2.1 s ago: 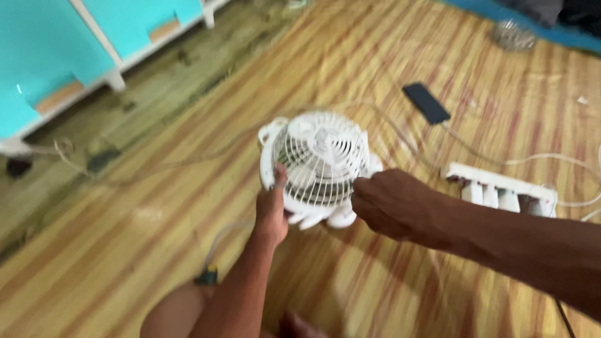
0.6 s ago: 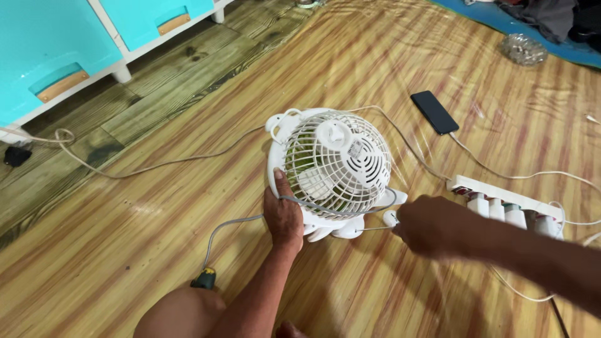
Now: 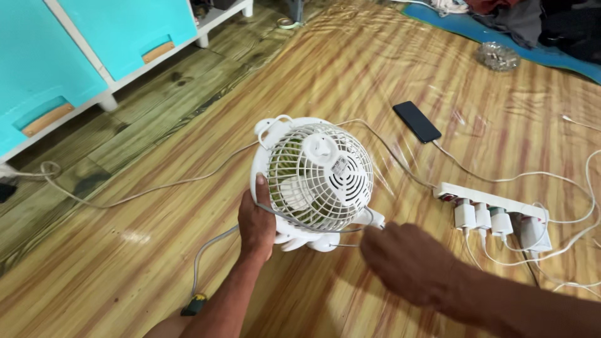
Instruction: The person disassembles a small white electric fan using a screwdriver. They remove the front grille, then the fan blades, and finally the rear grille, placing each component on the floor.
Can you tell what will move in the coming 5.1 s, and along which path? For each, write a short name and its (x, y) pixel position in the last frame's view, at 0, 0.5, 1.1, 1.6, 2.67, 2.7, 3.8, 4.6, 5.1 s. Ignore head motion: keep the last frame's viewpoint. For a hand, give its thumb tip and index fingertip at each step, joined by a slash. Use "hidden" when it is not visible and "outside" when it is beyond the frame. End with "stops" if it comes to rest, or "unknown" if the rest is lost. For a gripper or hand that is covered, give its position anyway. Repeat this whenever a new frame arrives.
small white electric fan: (313, 180) (317, 178) (302, 187) (295, 188) (299, 191) stops
blue-handled screwdriver: (355, 246) (354, 250) (366, 241) (362, 229) (355, 229) (354, 229) (359, 233) (360, 218) (361, 220)
left hand: (260, 176)/(271, 184) (266, 179)/(270, 191) (248, 190)/(262, 198) (241, 194)/(260, 198) (245, 198)/(262, 200) (245, 197)/(262, 201) (244, 202)/(263, 203) (245, 205)/(263, 206) (245, 205)/(262, 209)
right hand: (377, 261)/(381, 254) (374, 271)/(376, 264) (362, 248)/(370, 234) (366, 233)/(369, 212) (360, 229)/(360, 206) (360, 226)/(361, 205) (368, 237)/(364, 216) (361, 225)/(361, 201) (369, 216)/(365, 195)

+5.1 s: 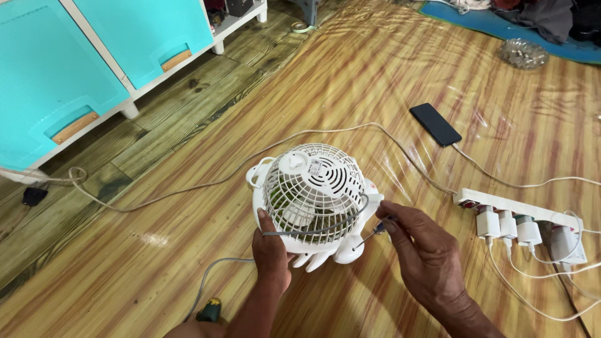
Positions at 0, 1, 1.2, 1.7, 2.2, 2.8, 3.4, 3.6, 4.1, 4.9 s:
small white electric fan: (313, 201) (318, 201) (320, 201) (321, 201) (323, 205) (323, 205) (334, 185) (324, 176) (334, 174) (347, 173)
blue-handled screwdriver: (377, 230) (368, 224) (357, 227) (335, 242) (332, 245) (330, 244) (328, 239) (344, 231) (337, 239) (346, 245)
left hand: (260, 212)/(276, 215) (269, 212)/(286, 209) (270, 210)/(286, 206) (268, 212)/(282, 205) (274, 216)/(292, 217) (276, 217)/(292, 217) (280, 197)/(288, 192) (277, 188)/(279, 187) (281, 189)/(281, 184) (298, 187)/(295, 181)
right hand: (386, 227)/(382, 204) (379, 225)/(382, 200) (364, 226)/(367, 202) (342, 235)/(346, 219) (331, 239)/(354, 239) (348, 253)/(353, 246) (354, 263)/(365, 251) (350, 239)/(353, 232) (366, 261)/(365, 250) (372, 276)/(358, 243)

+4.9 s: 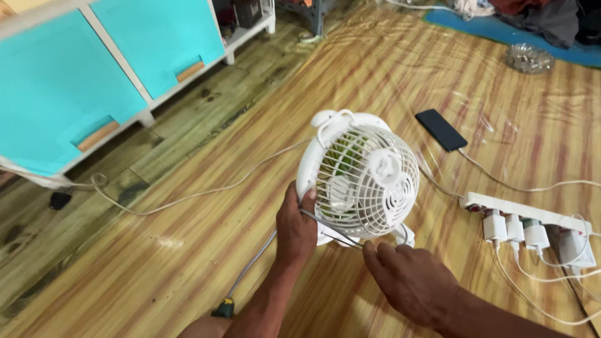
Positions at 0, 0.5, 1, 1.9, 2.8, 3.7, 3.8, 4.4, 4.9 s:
small white electric fan: (359, 177) (370, 183) (375, 187) (377, 191) (372, 188) stops
blue-handled screwdriver: (359, 247) (372, 264) (371, 264) (359, 261) (360, 282) (365, 267) (357, 269) (353, 273) (357, 271)
left hand: (311, 191)/(308, 185) (323, 189)/(315, 177) (330, 194)/(321, 176) (333, 195)/(322, 174) (331, 195)/(324, 177) (324, 191)/(316, 173) (328, 192)/(321, 176) stops
right hand: (385, 277)/(371, 245) (376, 261)/(367, 269) (364, 270)/(360, 260) (366, 271)/(368, 269) (362, 272)/(351, 283) (361, 272)/(363, 253) (364, 266)/(361, 286) (358, 272)/(353, 284) (358, 268)/(353, 286)

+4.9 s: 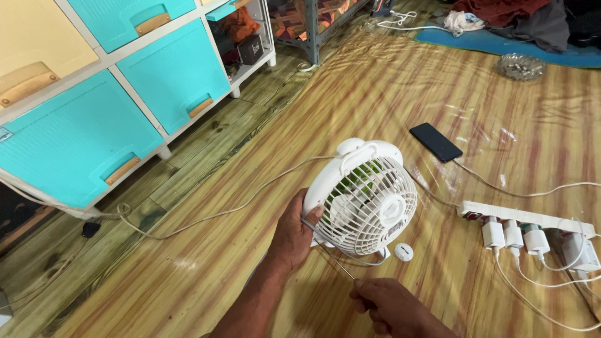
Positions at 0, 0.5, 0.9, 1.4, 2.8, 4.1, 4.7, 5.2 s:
small white electric fan: (362, 198) (363, 199) (363, 201) (365, 201) (370, 207) stops
blue-handled screwdriver: (357, 283) (358, 289) (361, 278) (361, 280) (364, 291) (365, 305) (365, 301) (359, 300)
left hand: (321, 207)/(314, 190) (323, 209)/(314, 191) (324, 211)/(316, 192) (326, 216)/(315, 195) (331, 221)/(322, 200) stops
right hand: (357, 279)/(354, 298) (364, 283)/(359, 299) (363, 283)/(362, 293) (366, 289)/(367, 287) (364, 301)/(367, 289) (359, 319)/(362, 307) (363, 312)/(373, 311) (348, 287)/(358, 304)

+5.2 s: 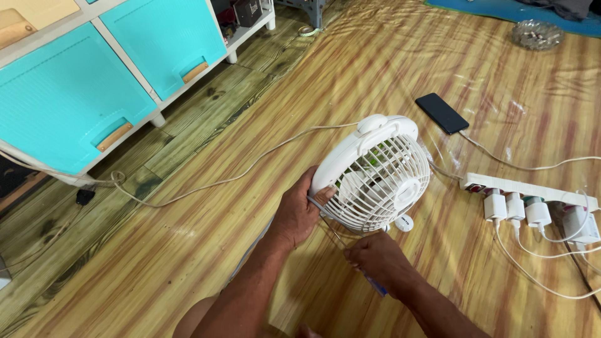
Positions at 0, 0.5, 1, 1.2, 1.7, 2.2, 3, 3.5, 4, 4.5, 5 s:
small white electric fan: (371, 174) (371, 174) (372, 174) (371, 173) (370, 174) (370, 174) (381, 178) (382, 179) (381, 176) (377, 174) (376, 168)
blue-handled screwdriver: (357, 264) (351, 255) (355, 250) (360, 255) (367, 222) (367, 227) (375, 231) (384, 248) (387, 243) (384, 239) (388, 224)
left hand: (334, 188)/(324, 166) (333, 190)/(324, 168) (336, 192)/(326, 169) (336, 193)/(320, 164) (335, 191)/(319, 159) (335, 192)/(320, 160) (341, 220)/(324, 169) (351, 215)/(355, 210) (350, 209)/(354, 205) (349, 203)/(352, 192) (353, 196)/(356, 190)
right hand: (346, 252)/(355, 268) (343, 253)/(359, 260) (351, 254)/(357, 257) (361, 263)/(359, 253) (366, 224)/(364, 220) (371, 218)/(352, 223) (378, 236)/(373, 250) (390, 237)/(372, 235) (391, 254)/(394, 252) (389, 258)/(394, 236) (387, 233)/(393, 224)

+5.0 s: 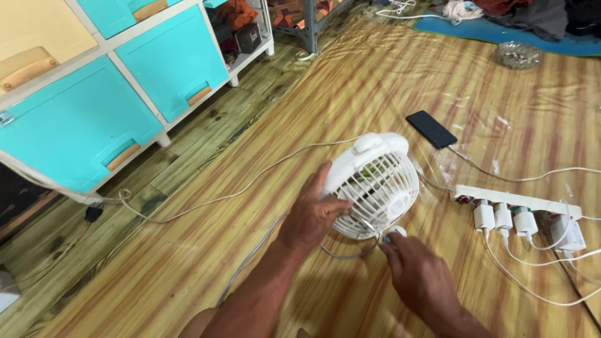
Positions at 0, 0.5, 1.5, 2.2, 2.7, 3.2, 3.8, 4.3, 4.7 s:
blue-handled screwdriver: (384, 238) (379, 236) (380, 244) (377, 246) (373, 250) (371, 248) (366, 250) stops
left hand: (351, 211)/(353, 206) (345, 205)/(349, 193) (349, 214)/(334, 182) (353, 196)/(328, 162) (348, 197)/(322, 162) (344, 196)/(322, 162) (341, 199)/(321, 164) (344, 196)/(322, 159) (312, 186)/(327, 158)
right hand: (383, 246)/(389, 238) (376, 242)/(378, 231) (379, 251)/(382, 238) (373, 237)/(357, 239) (381, 245)/(363, 254) (376, 246)/(363, 258) (365, 267)/(369, 275) (365, 264)/(367, 267) (367, 264)/(378, 274)

